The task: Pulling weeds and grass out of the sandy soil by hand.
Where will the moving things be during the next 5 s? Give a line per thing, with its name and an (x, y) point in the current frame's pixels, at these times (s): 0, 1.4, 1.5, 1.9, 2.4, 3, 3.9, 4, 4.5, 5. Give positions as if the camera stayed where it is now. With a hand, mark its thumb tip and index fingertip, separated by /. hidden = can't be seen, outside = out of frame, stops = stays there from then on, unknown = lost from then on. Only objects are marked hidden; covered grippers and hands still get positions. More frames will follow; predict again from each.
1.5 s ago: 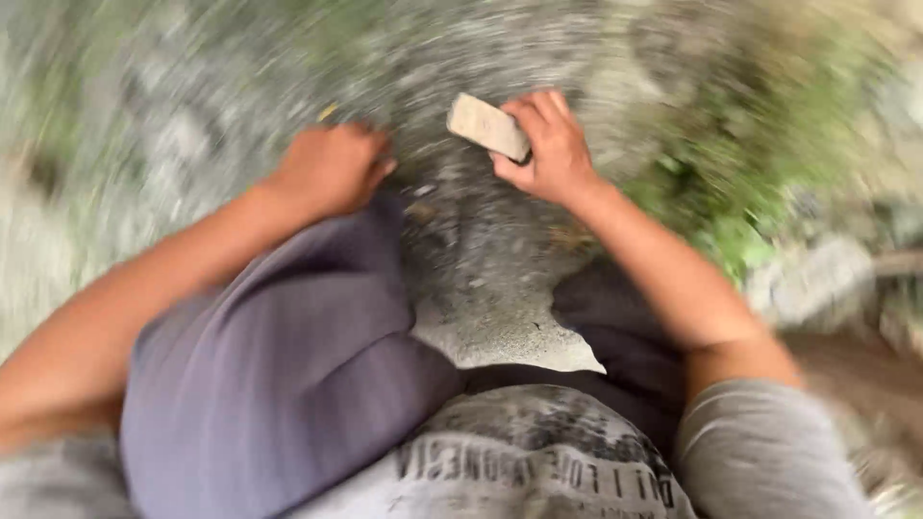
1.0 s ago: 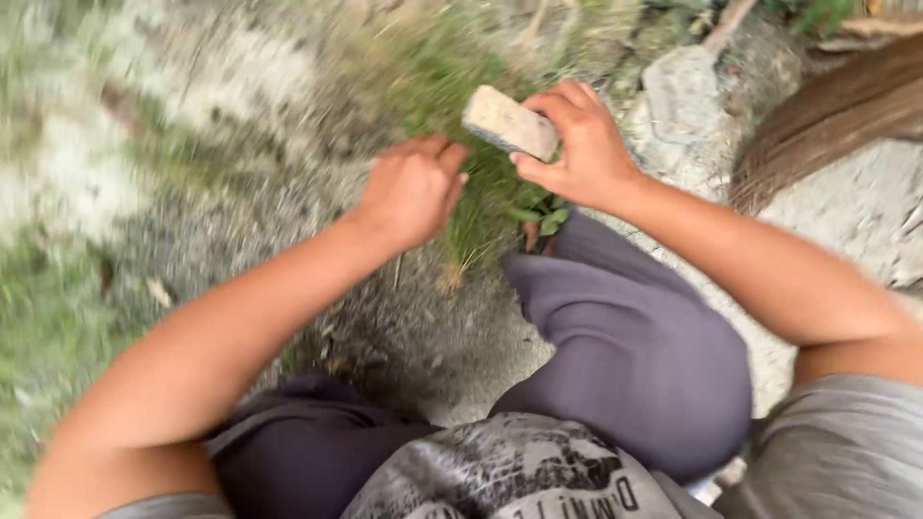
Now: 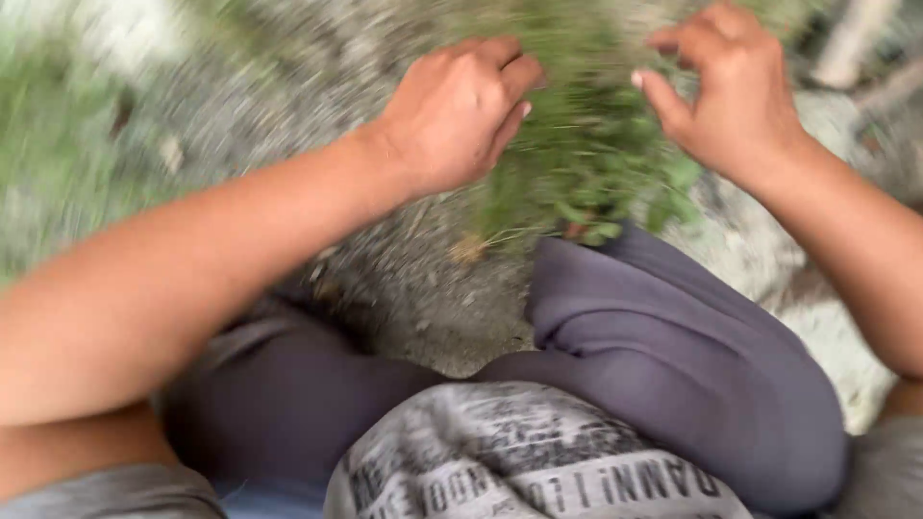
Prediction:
handful of small green weeds: hidden hidden hidden hidden hidden hidden hidden hidden (248, 218) (213, 197)
left hand: (516, 110)/(527, 82) (292, 297)/(290, 298) (288, 298)/(286, 298) (283, 299)/(281, 298) (284, 300)/(279, 300) (290, 303)/(283, 303) (270, 295)/(264, 294) (268, 292)/(264, 291) (269, 289)/(264, 288) (268, 287)/(262, 283)
right hand: (648, 79)/(661, 52) (299, 260)/(294, 255) (301, 247)/(299, 249) (299, 249)/(294, 255) (284, 258)/(276, 255) (279, 271)/(271, 269) (261, 204)/(247, 203) (262, 202)/(246, 200) (244, 203)/(231, 207) (227, 207)/(206, 196)

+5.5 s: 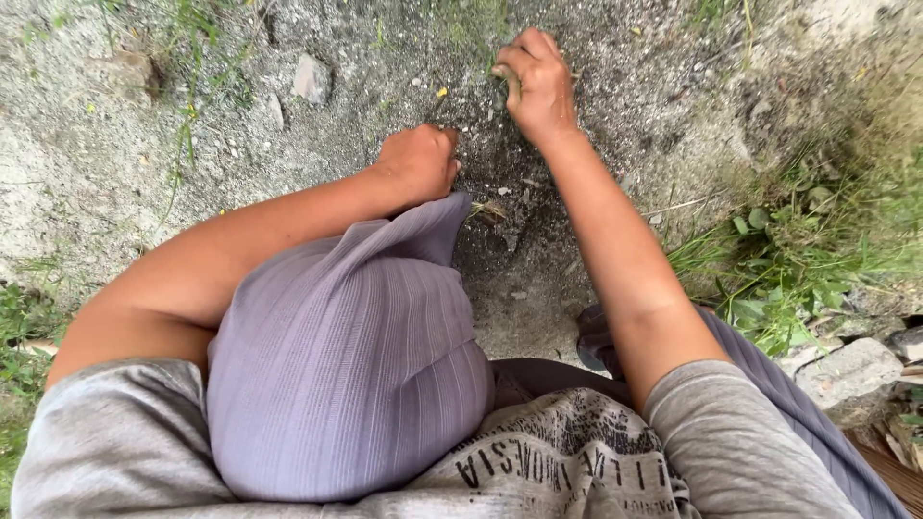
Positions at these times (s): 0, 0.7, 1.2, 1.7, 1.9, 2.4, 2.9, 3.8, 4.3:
handful of small green weeds: (505, 75) (517, 35) (552, 42) (447, 81) (486, 68) (459, 27) outside outside outside
left hand: (456, 167)/(441, 154) (467, 175)/(454, 160) (466, 178)/(449, 165) (445, 181)/(433, 171) (444, 172)/(436, 161) (444, 170)/(431, 163) (443, 163)/(433, 160) (436, 140)/(421, 130) (438, 135)/(420, 123)
right hand: (501, 67)/(499, 62) (511, 35)/(506, 17) (523, 39)/(520, 33) (440, 83)/(433, 67) (474, 61)/(464, 55) (459, 29)/(449, 1) outside outside outside

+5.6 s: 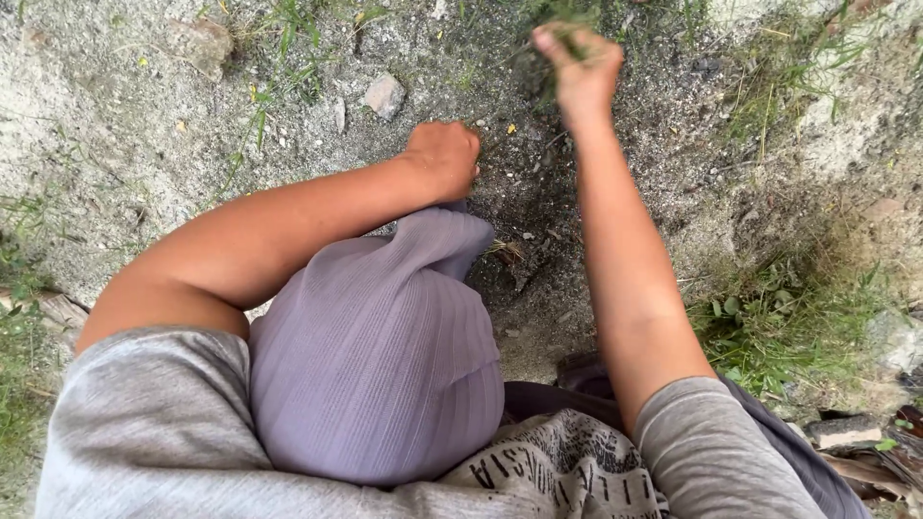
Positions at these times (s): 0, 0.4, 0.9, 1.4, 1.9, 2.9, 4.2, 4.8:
handful of small green weeds: (562, 43) (541, 75) (483, 89) (548, 19) (581, 19) (824, 346) hidden hidden
left hand: (476, 177)/(460, 165) (472, 175)/(458, 166) (467, 173)/(453, 164) (470, 171)/(454, 157) (487, 165)/(472, 148) (760, 318)/(759, 310) (818, 340)/(835, 326) (671, 244)/(667, 220)
right hand: (539, 41)/(540, 34) (530, 69)/(525, 64) (477, 85)/(468, 79) (537, 22)/outside (552, 18)/(559, 7) (836, 335)/(833, 332) (901, 302)/outside (741, 248)/(750, 232)

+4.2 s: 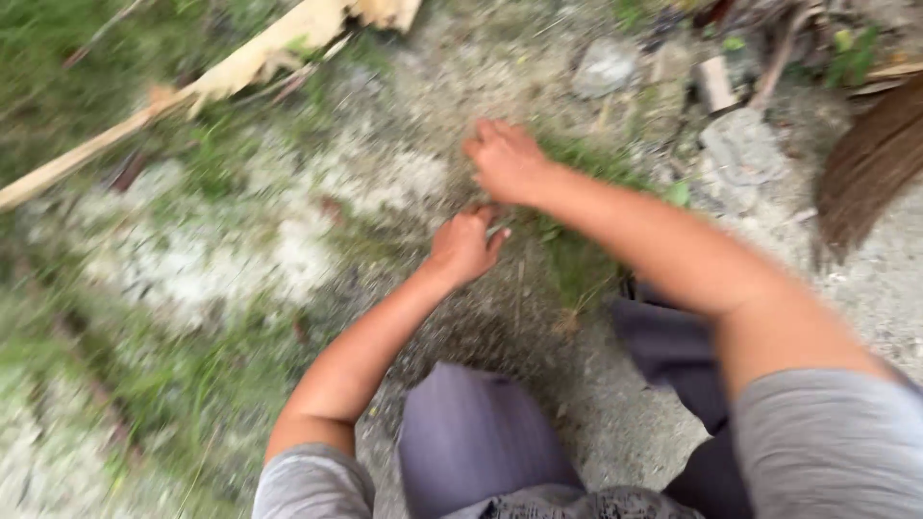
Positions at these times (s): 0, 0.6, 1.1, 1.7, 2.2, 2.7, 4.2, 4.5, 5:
clump of thin grass with roots: (361, 242) (361, 242) (361, 242) (362, 248) (370, 156) (382, 159) hidden (457, 109) (588, 144)
left hand: (504, 234)/(497, 217) (435, 322)/(421, 320) (415, 285)/(405, 289) (415, 304)/(408, 310) (428, 295)/(420, 299) (433, 291)/(425, 294) (428, 305)/(419, 309) (447, 271)/(438, 273) (505, 224)/(491, 217)
right hand: (479, 175)/(471, 150) (462, 245)/(454, 234) (375, 198)/(350, 182) (362, 226)/(349, 235) (356, 162)/(359, 162) (380, 167)/(369, 163) unknown

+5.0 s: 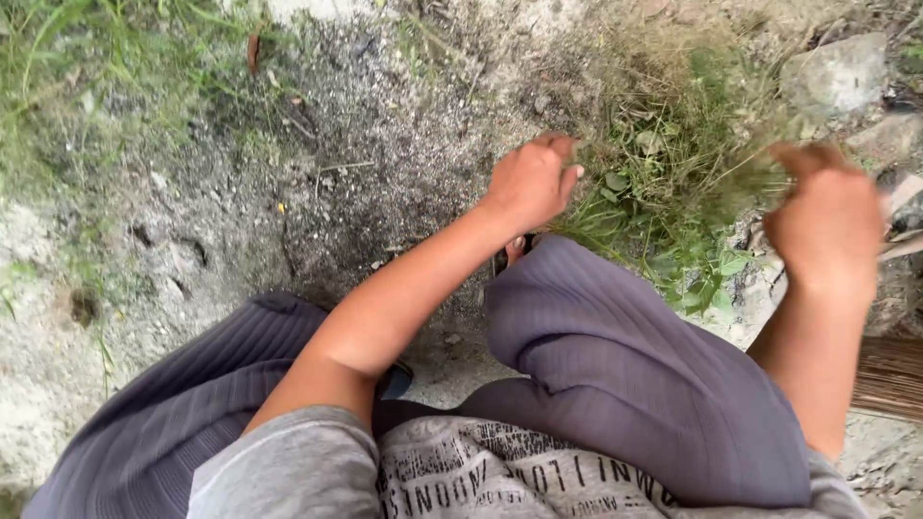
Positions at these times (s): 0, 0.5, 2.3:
grass tuft with a dry stalk: (425, 43) (425, 43) (464, 93)
left hand: (573, 171)/(566, 147) (457, 142)/(441, 144) (456, 158)/(444, 157)
right hand: (793, 203)/(773, 156) (498, 71)/(472, 38) (467, 75)/(448, 77)

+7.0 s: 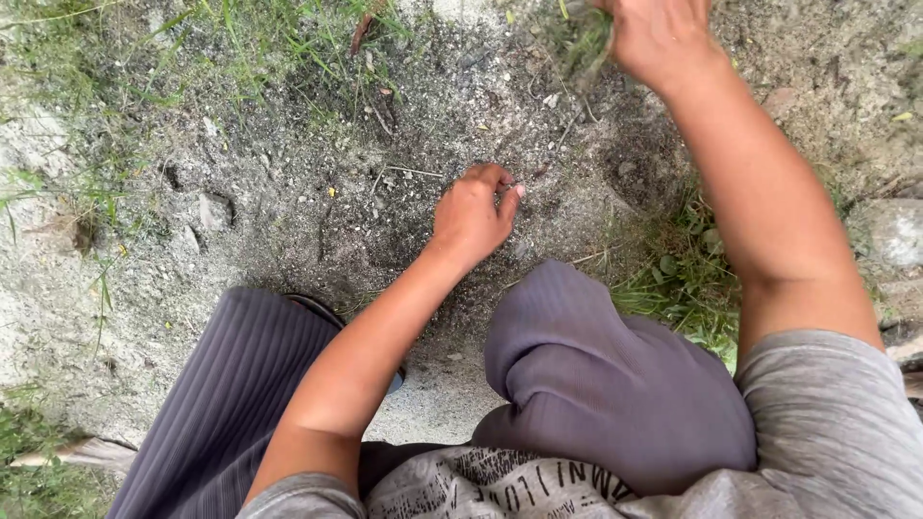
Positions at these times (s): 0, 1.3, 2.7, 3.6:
left hand: (518, 190)/(506, 182) (832, 304)/(862, 301) (255, 212)/(262, 201) (271, 207)/(274, 198)

